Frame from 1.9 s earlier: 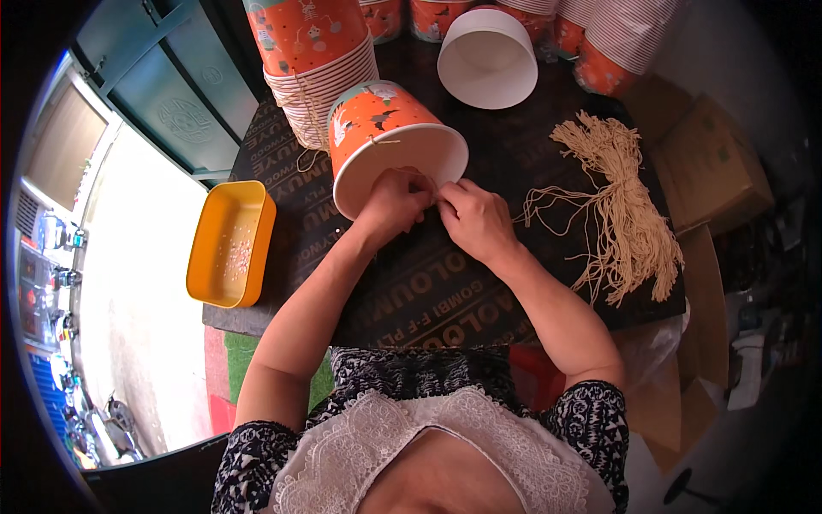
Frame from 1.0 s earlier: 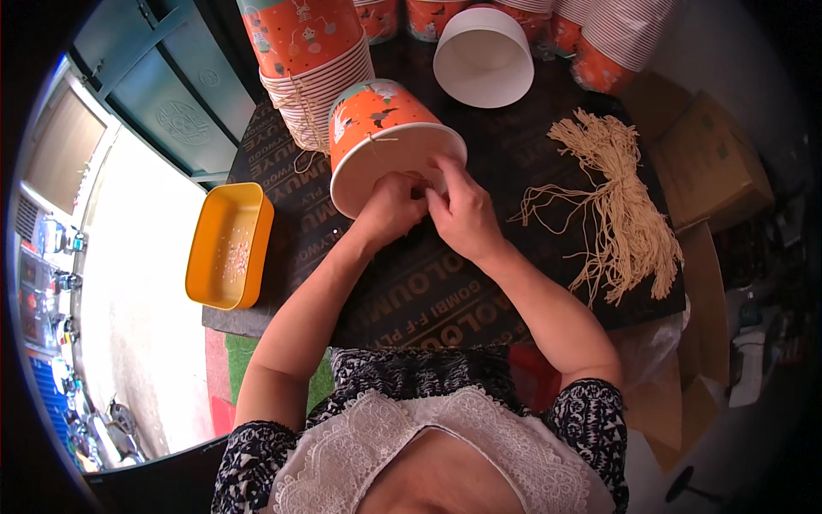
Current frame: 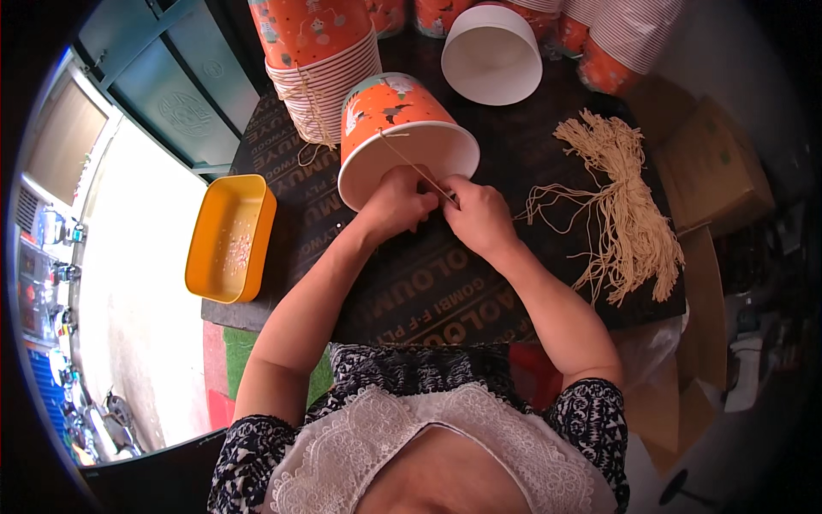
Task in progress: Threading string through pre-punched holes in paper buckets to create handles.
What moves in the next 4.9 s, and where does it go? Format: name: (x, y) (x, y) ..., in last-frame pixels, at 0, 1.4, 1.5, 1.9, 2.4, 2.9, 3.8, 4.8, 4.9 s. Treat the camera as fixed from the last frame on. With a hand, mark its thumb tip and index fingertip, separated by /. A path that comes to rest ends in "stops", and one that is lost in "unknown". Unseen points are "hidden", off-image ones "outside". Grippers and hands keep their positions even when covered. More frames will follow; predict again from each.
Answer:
beige twine string: (416, 170) (405, 174) (406, 174) (402, 178) (410, 166) (406, 165) (405, 166) (402, 172) (403, 172)

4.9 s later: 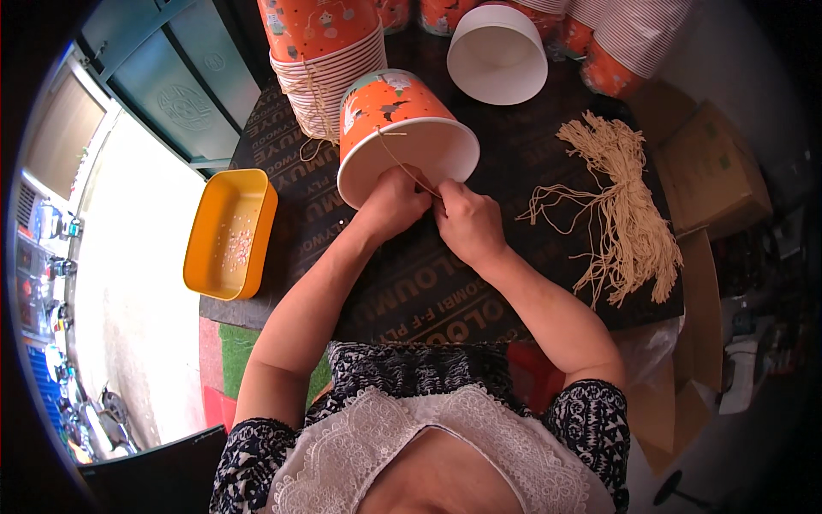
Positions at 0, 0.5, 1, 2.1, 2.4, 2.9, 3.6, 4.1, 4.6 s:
orange paper bucket: (403, 136) (398, 135) (399, 133) (398, 132) (396, 134) (395, 133) (399, 145) (413, 190) (417, 190)
beige twine string: (406, 170) (402, 159) (403, 156) (399, 154) (396, 155) (403, 147) (464, 174) (471, 230) (472, 191)
left hand: (428, 198)/(432, 194) (425, 197)/(429, 195) (424, 199)/(424, 204) (419, 198)/(416, 199) (416, 196)/(412, 197) (419, 190)/(412, 191) (392, 228)/(388, 213) (415, 242)/(411, 239) (422, 251)/(419, 246)
right hand: (440, 199)/(446, 198) (441, 196)/(442, 193) (442, 192)/(443, 191) (447, 198)/(450, 199) (448, 202)/(451, 201) (446, 190)/(455, 194) (468, 187)/(462, 212) (492, 191)/(490, 215) (485, 195)/(479, 222)

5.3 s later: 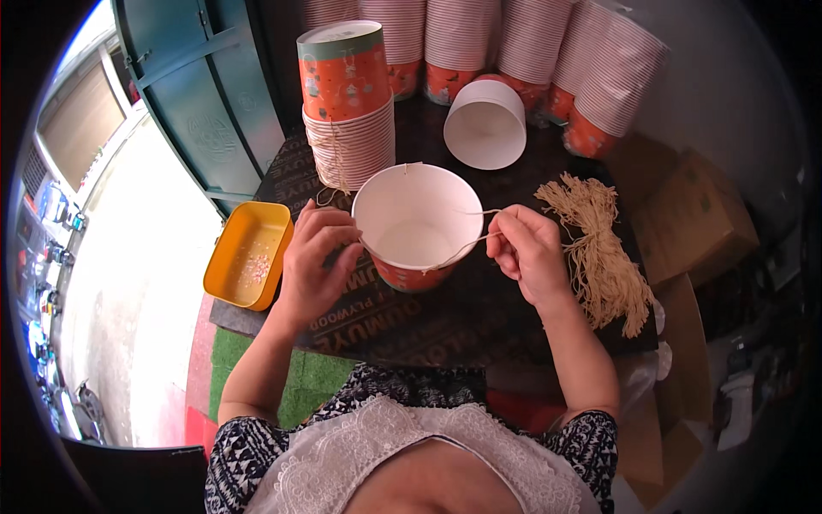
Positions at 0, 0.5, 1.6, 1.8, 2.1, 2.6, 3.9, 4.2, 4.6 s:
orange paper bucket: (417, 226) (412, 227) (342, 155) (289, 137) (207, 104) (265, 33) (344, 53) stops
beige twine string: (462, 248) (442, 259) (403, 219) (348, 222) (321, 163) (288, 85) (325, 111) stops
left hand: (358, 248)/(357, 234) (346, 219)/(345, 210) (260, 197)/(254, 186) (221, 184)/(215, 175) (161, 133)/(166, 124) (219, 28)/(223, 25) (315, 23)/(323, 20) (316, 21)/(326, 21) (318, 23)/(330, 24)
right hand: (501, 216)/(496, 231) (452, 259)/(462, 234) (424, 213)/(420, 216) (443, 214)/(432, 225) (458, 219)/(448, 233) (466, 230)/(459, 241) (451, 251)/(450, 258) stops

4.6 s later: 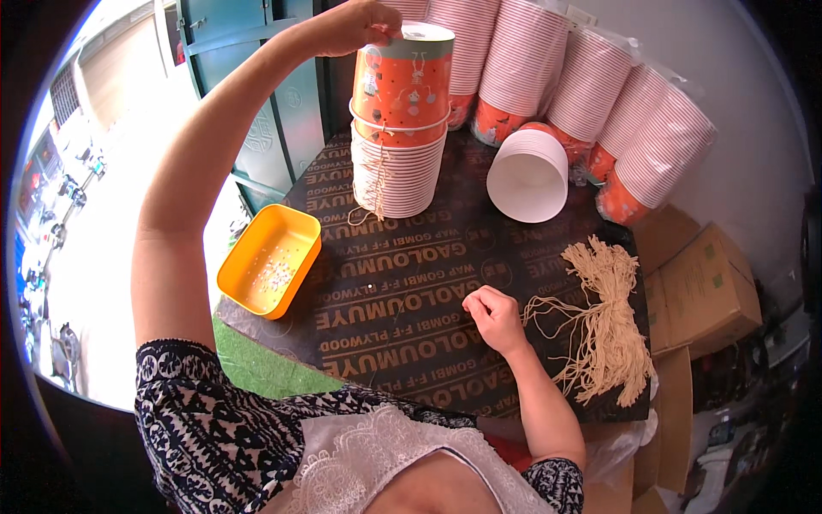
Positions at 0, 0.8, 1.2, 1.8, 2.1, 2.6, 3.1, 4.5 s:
orange paper bucket: (403, 78) (403, 83) (402, 87) (403, 88) (404, 89) (399, 94) (403, 99) (407, 87)
left hand: (386, 36)/(397, 40) (387, 44)/(396, 47) (387, 47)/(396, 51) (386, 49)/(395, 55) (407, 40)/(408, 34) (452, 55)/(442, 40) (453, 62)/(442, 42) (500, 142)/(483, 143)

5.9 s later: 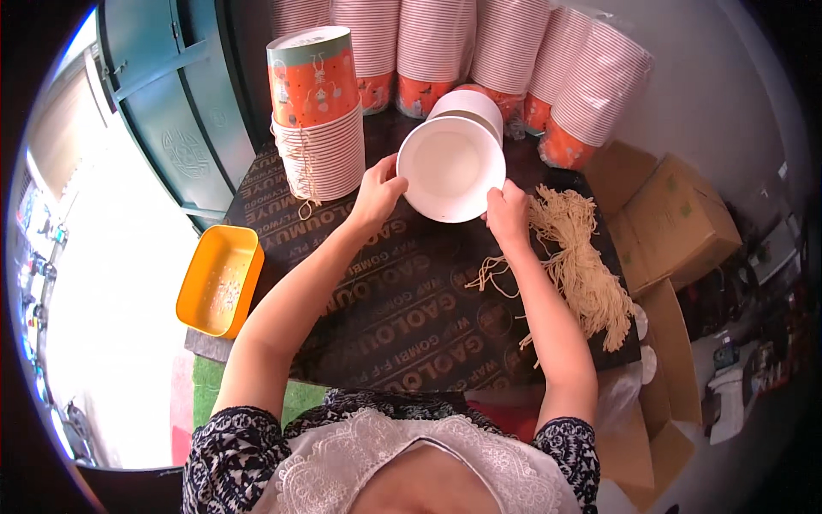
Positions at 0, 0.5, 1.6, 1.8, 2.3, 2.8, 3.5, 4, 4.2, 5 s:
orange paper bucket: (451, 167) (403, 224) (371, 209) stops
beige twine string: hidden hidden hidden (507, 260) (455, 315) (456, 306) (402, 296) (423, 246) (422, 244) (413, 235)
left hand: (406, 181)/(410, 157) (368, 227)/(366, 183) (355, 220)/(348, 225) (355, 218)/(349, 226) (359, 219)/(356, 214) (376, 278)/(365, 317) (369, 285)/(367, 289) (368, 281)/(359, 296) (366, 286)/(357, 300) (359, 213)/(361, 208)
right hand: (492, 189)/(488, 190) (454, 220)/(448, 227) (507, 262)/(508, 263) (500, 285)/(507, 282) (384, 336)/(391, 334) (394, 319)/(400, 315) (405, 296)/(410, 300) (422, 250)/(434, 260) (420, 249)/(432, 259) (413, 239)/(423, 245)

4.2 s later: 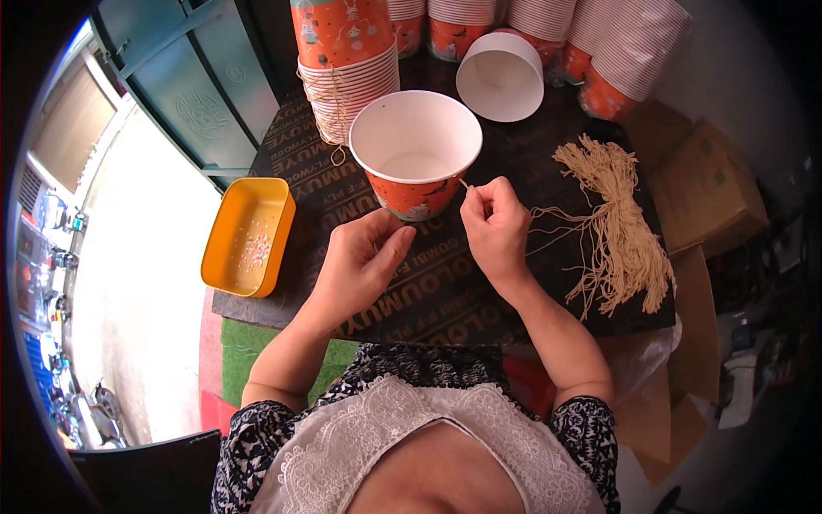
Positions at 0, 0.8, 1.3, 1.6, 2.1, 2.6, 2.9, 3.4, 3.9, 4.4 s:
beige twine string: (469, 188) (459, 178) (459, 176) (453, 176) (460, 191) (442, 212) (443, 204) hidden hidden hidden
left hand: (412, 233)/(401, 247) (405, 152)/(406, 147) (440, 170)/(439, 175) (434, 175)/(433, 173) (435, 192)/(434, 190) (431, 210)/(427, 210) (438, 206)/(437, 206) (454, 203)/(447, 199) (456, 200)/(450, 192) (458, 192)/(454, 182)
right hand: (466, 193)/(480, 204) (459, 182)/(470, 189) (458, 180)/(467, 183) (463, 177)/(470, 158) (467, 191)/(470, 174) (455, 217)/(454, 214) (457, 218)/(453, 213) (458, 217)/(462, 214) (457, 212)/(455, 206) (461, 207)/(461, 201)

